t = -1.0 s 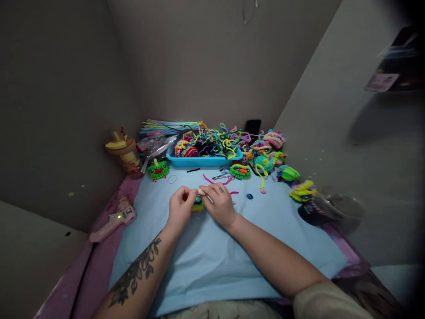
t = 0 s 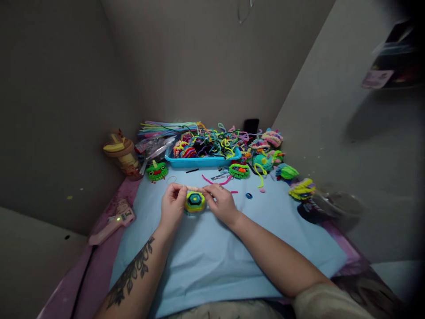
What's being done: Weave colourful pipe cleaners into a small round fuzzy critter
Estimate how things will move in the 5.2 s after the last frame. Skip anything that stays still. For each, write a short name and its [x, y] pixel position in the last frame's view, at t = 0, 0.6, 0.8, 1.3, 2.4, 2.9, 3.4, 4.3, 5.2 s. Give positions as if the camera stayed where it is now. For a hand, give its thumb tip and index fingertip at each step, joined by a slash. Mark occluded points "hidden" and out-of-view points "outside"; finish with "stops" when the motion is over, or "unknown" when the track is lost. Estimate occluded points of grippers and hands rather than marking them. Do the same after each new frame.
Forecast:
pale pink coiled pipe cleaner: [193, 189] [185, 186] [176, 186] [156, 186] [127, 191] [125, 193] [158, 191] [202, 188] [196, 190]
translucent glue stick: [206, 191] [198, 190] [190, 192] [180, 206] [170, 207] [171, 208] [217, 200] [210, 166] [210, 166]
left hand: [186, 187]/[185, 192] [174, 182]/[175, 184] [165, 180]/[171, 180] [154, 181]/[162, 189] [115, 184]/[129, 192] [117, 185]/[126, 191] unknown
right hand: [206, 193]/[201, 192] [203, 193]/[199, 191] [199, 198]/[196, 195] [185, 212]/[186, 209] [183, 220]/[181, 214] [190, 225]/[187, 219] [228, 199]/[225, 198] [200, 190]/[198, 188] [202, 190]/[199, 190]

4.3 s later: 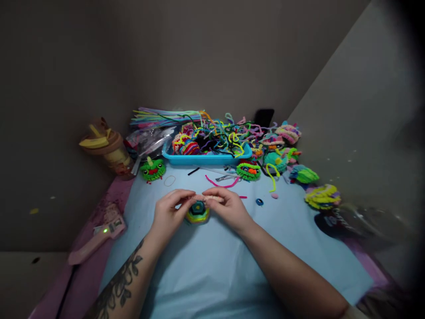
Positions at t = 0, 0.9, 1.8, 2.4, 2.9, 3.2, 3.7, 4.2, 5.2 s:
pale pink coiled pipe cleaner: [207, 198] [199, 200] [198, 202] [199, 202] [200, 202] [198, 203] [201, 203] [199, 203] [202, 202]
left hand: [193, 200]/[196, 197] [192, 200]/[195, 204] [193, 203]/[194, 205] [196, 204]/[197, 204] [194, 205]/[198, 200] [193, 202]/[196, 203] [197, 208]/[202, 200] [197, 205]/[198, 206] [198, 205]/[199, 202]
right hand: [205, 200]/[202, 196] [207, 200]/[204, 201] [203, 203]/[199, 204] [204, 204]/[200, 204] [202, 205]/[202, 204] [203, 205]/[202, 205] [204, 205]/[202, 204] stops

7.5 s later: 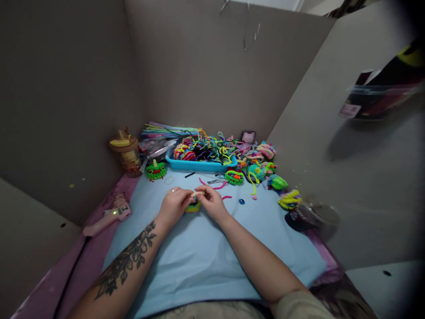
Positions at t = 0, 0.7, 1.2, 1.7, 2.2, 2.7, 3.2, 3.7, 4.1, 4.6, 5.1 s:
round yellow and teal woven critter: [193, 205] [193, 205] [193, 205] [193, 205] [193, 205] [193, 205] [193, 205] [193, 205] [193, 205] [192, 203] [191, 194]
pale pink coiled pipe cleaner: [195, 194] [196, 195] [195, 194] [195, 192] [194, 194] [194, 194] [194, 192] [194, 185] [192, 194] [197, 197] hidden
left hand: [193, 199]/[193, 195] [193, 197]/[193, 197] [193, 197]/[194, 194] [191, 195]/[192, 192] [193, 196]/[193, 196] [191, 197]/[191, 196] [189, 196]/[190, 192] [180, 187]/[182, 186] [190, 196]/[191, 193] [184, 197]/[180, 190] [188, 194]/[185, 189]
right hand: [197, 195]/[195, 192] [197, 195]/[198, 193] [196, 195]/[198, 193] [199, 192]/[197, 189] [197, 195]/[197, 194] [197, 193]/[196, 195] [199, 191]/[198, 192] [208, 185]/[207, 182] [194, 198]/[190, 192] [197, 198]/[194, 198] [197, 196]/[194, 197]

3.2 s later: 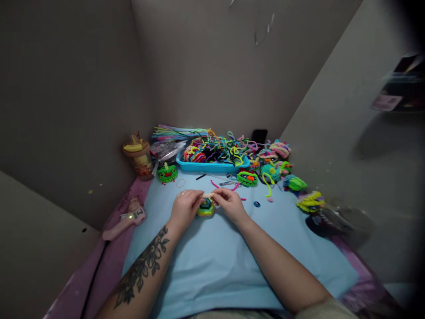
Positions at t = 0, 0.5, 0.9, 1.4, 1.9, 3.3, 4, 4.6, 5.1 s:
round yellow and teal woven critter: [205, 206] [205, 206] [205, 206] [205, 206] [204, 197] [205, 203] stops
left hand: [202, 199]/[204, 195] [193, 190]/[195, 189] [204, 199]/[204, 196] [197, 200]/[192, 193] [202, 197]/[198, 192] [205, 203]/[208, 200] [207, 203]/[209, 202] stops
right hand: [213, 194]/[212, 195] [222, 187]/[220, 185] [208, 201]/[204, 196] [211, 201]/[208, 201] [211, 199]/[208, 200] [214, 198]/[212, 199] [211, 202]/[208, 203] stops

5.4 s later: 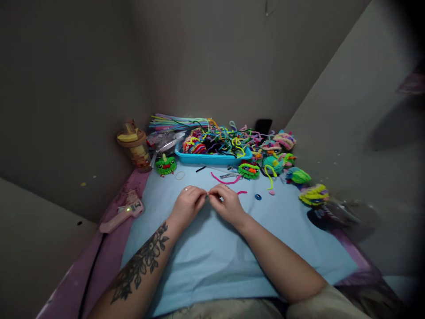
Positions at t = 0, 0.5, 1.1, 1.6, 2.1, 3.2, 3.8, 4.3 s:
left hand: [205, 197]/[206, 197] [206, 197]/[207, 197] [204, 196]/[205, 197] [202, 195]/[205, 187] [202, 194]/[205, 190] [207, 200]/[208, 197] stops

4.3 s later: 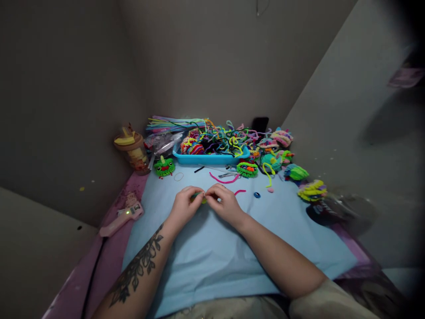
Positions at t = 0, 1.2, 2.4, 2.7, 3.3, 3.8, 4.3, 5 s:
round yellow and teal woven critter: [202, 198] [197, 195] [198, 192] [197, 190] [198, 192] [197, 191] [194, 190] [194, 189]
left hand: [202, 194]/[205, 195] [193, 184]/[192, 181] [200, 194]/[199, 184] [196, 191]/[196, 184] [203, 193]/[197, 185] [204, 192]/[199, 185] [195, 185]/[191, 183] [193, 185]/[191, 182]
right hand: [209, 196]/[206, 198] [208, 193]/[205, 187] [209, 191]/[204, 186] [208, 192]/[206, 189] [209, 193]/[204, 194] [209, 195]/[201, 195] [210, 189]/[206, 187] [212, 190]/[209, 191]

